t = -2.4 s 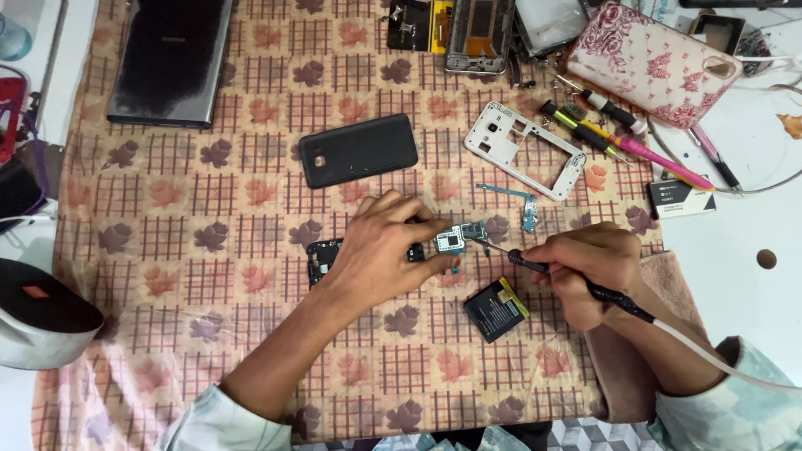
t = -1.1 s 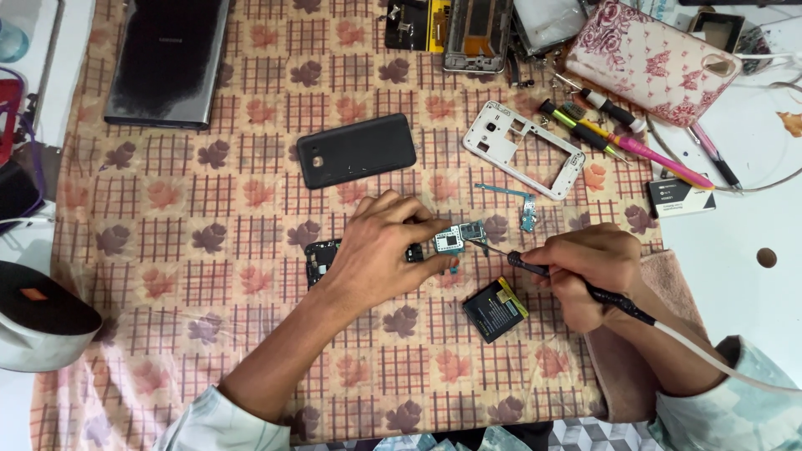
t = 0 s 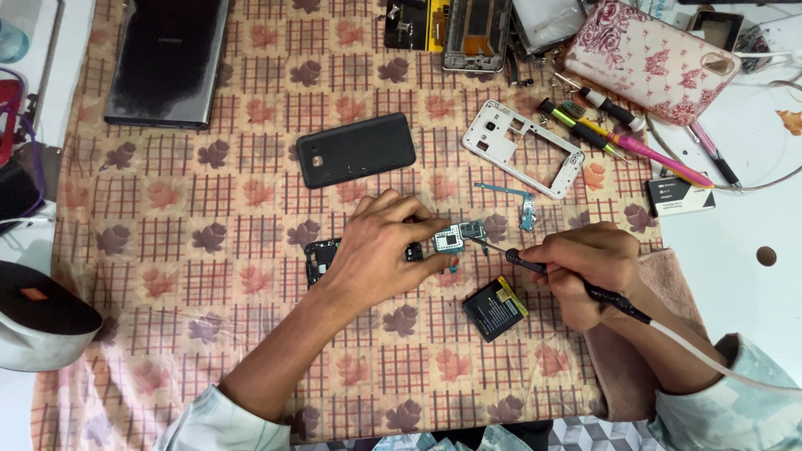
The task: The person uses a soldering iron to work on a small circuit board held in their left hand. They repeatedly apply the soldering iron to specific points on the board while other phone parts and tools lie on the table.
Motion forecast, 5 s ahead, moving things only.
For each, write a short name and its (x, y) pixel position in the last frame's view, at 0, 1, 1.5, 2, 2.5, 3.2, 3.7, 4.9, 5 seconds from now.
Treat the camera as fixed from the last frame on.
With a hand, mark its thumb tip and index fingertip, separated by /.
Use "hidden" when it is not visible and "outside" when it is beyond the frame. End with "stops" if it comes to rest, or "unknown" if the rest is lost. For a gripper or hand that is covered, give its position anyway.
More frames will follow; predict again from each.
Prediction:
black soldering iron with white cord: (539, 267) (539, 265) (541, 263) (542, 267) (546, 256) (552, 252) (550, 254) (549, 257) (546, 262)
right hand: (559, 262)/(531, 250) (565, 259)/(531, 249) (568, 260)/(536, 250) (567, 263)/(537, 254) (570, 251)/(539, 249) (583, 249)/(549, 246) (580, 243)/(543, 243) (572, 251)/(544, 250) (567, 255)/(544, 254)

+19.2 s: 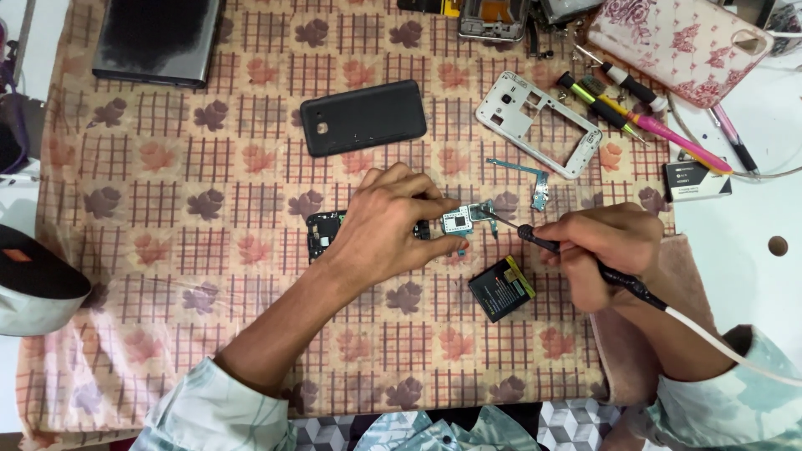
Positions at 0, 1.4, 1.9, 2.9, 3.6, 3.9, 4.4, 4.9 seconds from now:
black soldering iron with white cord: (550, 246) (547, 250) (584, 251) (559, 252) stops
right hand: (579, 236)/(546, 224) (568, 247)/(544, 230) (613, 248)/(581, 225) (577, 247)/(559, 235) (582, 263)/(562, 234) (588, 264)/(563, 242) (583, 261)/(564, 238) (577, 252)/(555, 229)

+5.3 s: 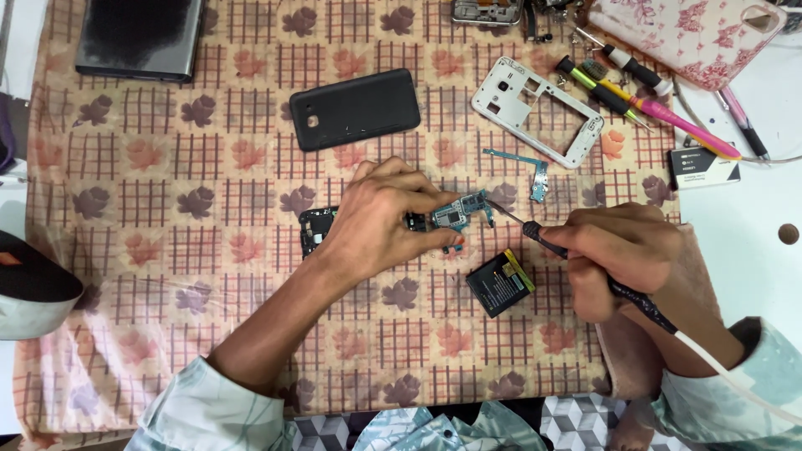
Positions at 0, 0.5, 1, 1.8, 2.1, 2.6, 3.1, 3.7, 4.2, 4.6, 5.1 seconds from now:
black soldering iron with white cord: (558, 249) (564, 249) (559, 248) (522, 232) (517, 205) (519, 209) (523, 201) (528, 203) (528, 197) (531, 191) (531, 190)
small blue-green circuit board: (452, 213) (451, 214) (449, 212) (434, 217) (430, 203) (421, 191) (420, 183) (425, 178) (423, 169) (424, 161) (425, 158)
left hand: (452, 244)/(450, 200) (451, 246)/(449, 204) (450, 247)/(448, 205) (436, 243)/(426, 201) (423, 224)/(422, 191) (422, 214)/(421, 175) (419, 202)/(417, 168) (416, 197)/(419, 168) (418, 189)/(417, 156) (417, 183)/(419, 150) (418, 180)/(422, 144)
right hand: (582, 257)/(563, 237) (587, 249)/(559, 222) (574, 248)/(552, 223) (524, 219)/(504, 221) (515, 193)/(499, 199) (512, 211)/(502, 195) (525, 190)/(506, 180) (544, 194)/(516, 187) (541, 191)/(516, 179) (545, 185)/(519, 173) (543, 184)/(519, 170)

